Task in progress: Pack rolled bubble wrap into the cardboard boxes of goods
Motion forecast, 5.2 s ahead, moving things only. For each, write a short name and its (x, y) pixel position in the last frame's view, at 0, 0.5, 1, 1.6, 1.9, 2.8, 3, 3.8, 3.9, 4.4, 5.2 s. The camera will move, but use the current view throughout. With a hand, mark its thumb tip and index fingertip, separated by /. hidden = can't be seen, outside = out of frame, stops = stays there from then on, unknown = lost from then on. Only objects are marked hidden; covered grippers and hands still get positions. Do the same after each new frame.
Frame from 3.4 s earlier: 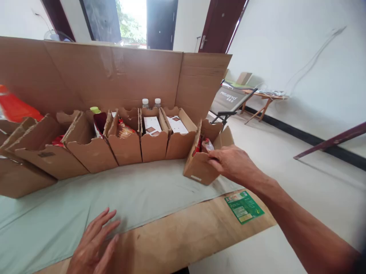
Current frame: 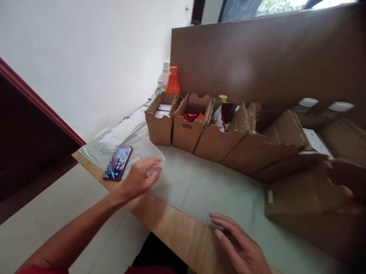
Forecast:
cardboard box of red and pink snack packets: (320, 209) (320, 209) (320, 209) (320, 209) (320, 209) (320, 209) (320, 209) outside outside outside outside
bubble wrap sheet: (152, 155) (222, 229) (219, 220) (218, 215) (220, 223) (222, 252) outside outside outside outside outside
left hand: (158, 168)/(162, 164) outside/(226, 263) (196, 269)/(217, 255) (202, 220)/(207, 207) (203, 240)/(214, 229) (221, 253)/(225, 234) outside/(275, 257) (353, 252)/outside (355, 253)/outside (314, 233)/(328, 198) (280, 249)/(270, 204)
right hand: (217, 233)/(209, 225) outside/(241, 253) (230, 273)/(216, 259) (231, 260)/(221, 243) (230, 248)/(217, 239) outside/(251, 251) outside outside outside unknown

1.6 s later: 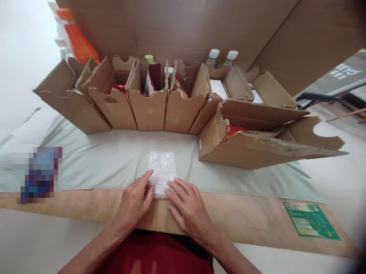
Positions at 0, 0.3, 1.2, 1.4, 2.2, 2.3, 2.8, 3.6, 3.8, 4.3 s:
cardboard box of red and pink snack packets: (260, 139) (260, 139) (260, 139) (260, 139) (267, 150) (269, 150) (278, 136) (238, 144) (278, 183) (320, 172)
bubble wrap sheet: (162, 174) (162, 179) (164, 201) (194, 209) (287, 122) (255, 133) (244, 141) (244, 141) (244, 141) hidden
left hand: (150, 184)/(153, 172) (150, 199)/(156, 187) (163, 202)/(167, 186) (184, 213)/(192, 186) (230, 159)/(249, 161) (231, 159)/(249, 161) (214, 156)/(218, 128) (193, 179)/(186, 149) (213, 213)/(209, 171) (268, 242)/(286, 201)
right hand: (174, 201)/(165, 194) (172, 193)/(162, 193) (179, 217)/(181, 189) (199, 218)/(194, 203) (293, 126)/(293, 127) (258, 135)/(255, 136) outside (288, 171)/(274, 160) (331, 208)/(315, 189) (354, 194)/(350, 175)

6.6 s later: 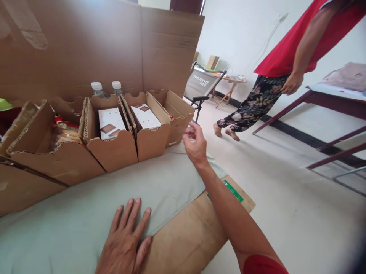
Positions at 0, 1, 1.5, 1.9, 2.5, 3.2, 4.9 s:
cardboard box holding a white carton: (148, 126) (150, 168) (139, 219) (146, 198) (132, 182) (137, 178) (142, 170)
cardboard box holding a white carton: (112, 135) (112, 135) (112, 135) (112, 135) (112, 135) (105, 122) hidden
left hand: (145, 231)/(150, 209) (132, 238)/(130, 213) outside/(86, 257) unknown
right hand: (180, 136)/(183, 120) (165, 193)/(165, 198) (246, 219)/(234, 213) (185, 182)/(171, 172) (173, 199)/(168, 183) (114, 128)/(121, 125) unknown

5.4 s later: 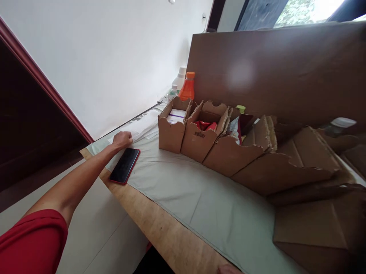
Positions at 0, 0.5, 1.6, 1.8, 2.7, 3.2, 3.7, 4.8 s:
bubble wrap sheet: (136, 132) (150, 156) (225, 247) (228, 262) (241, 250) (242, 245) (241, 253) hidden
left hand: (134, 140)/(132, 136) (146, 176)/(149, 178) outside outside (214, 247)/(226, 230) (221, 258)/(231, 250) (223, 253)/(232, 247) outside

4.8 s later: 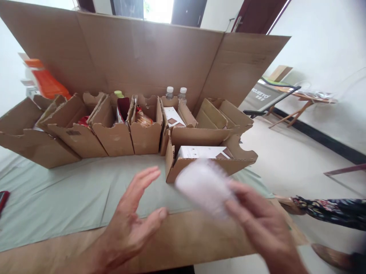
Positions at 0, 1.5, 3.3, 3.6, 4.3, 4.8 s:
cardboard box holding a white carton: (206, 152) (206, 152) (216, 159) (214, 150) (206, 128) (205, 122)
cardboard box holding a white carton: (176, 118) (176, 118) (176, 118) (176, 118) (176, 118) (175, 128)
bubble wrap sheet: (205, 187) (178, 156) (178, 156) hidden hidden hidden
left hand: (162, 203)/(160, 172) (177, 179)/(164, 151) (223, 249)/(218, 198) (229, 221)/(218, 179) (223, 173)/(212, 146) (163, 218)/(167, 203)
right hand: (221, 198)/(214, 184) (245, 169)/(244, 160) unknown

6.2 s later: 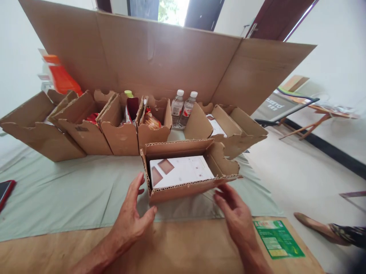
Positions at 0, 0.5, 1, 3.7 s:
cardboard box holding a white carton: (186, 172) (183, 175) (187, 172) (176, 165)
white carton with brown squares: (181, 171) (173, 175) (170, 160) (170, 160)
left hand: (151, 204)/(142, 174) (158, 198)/(156, 162) (148, 195)/(144, 158) (0, 188)/(7, 192)
right hand: (217, 193)/(219, 182) (156, 170)/(153, 181) (237, 150)/(227, 146) (109, 222)/(109, 220)

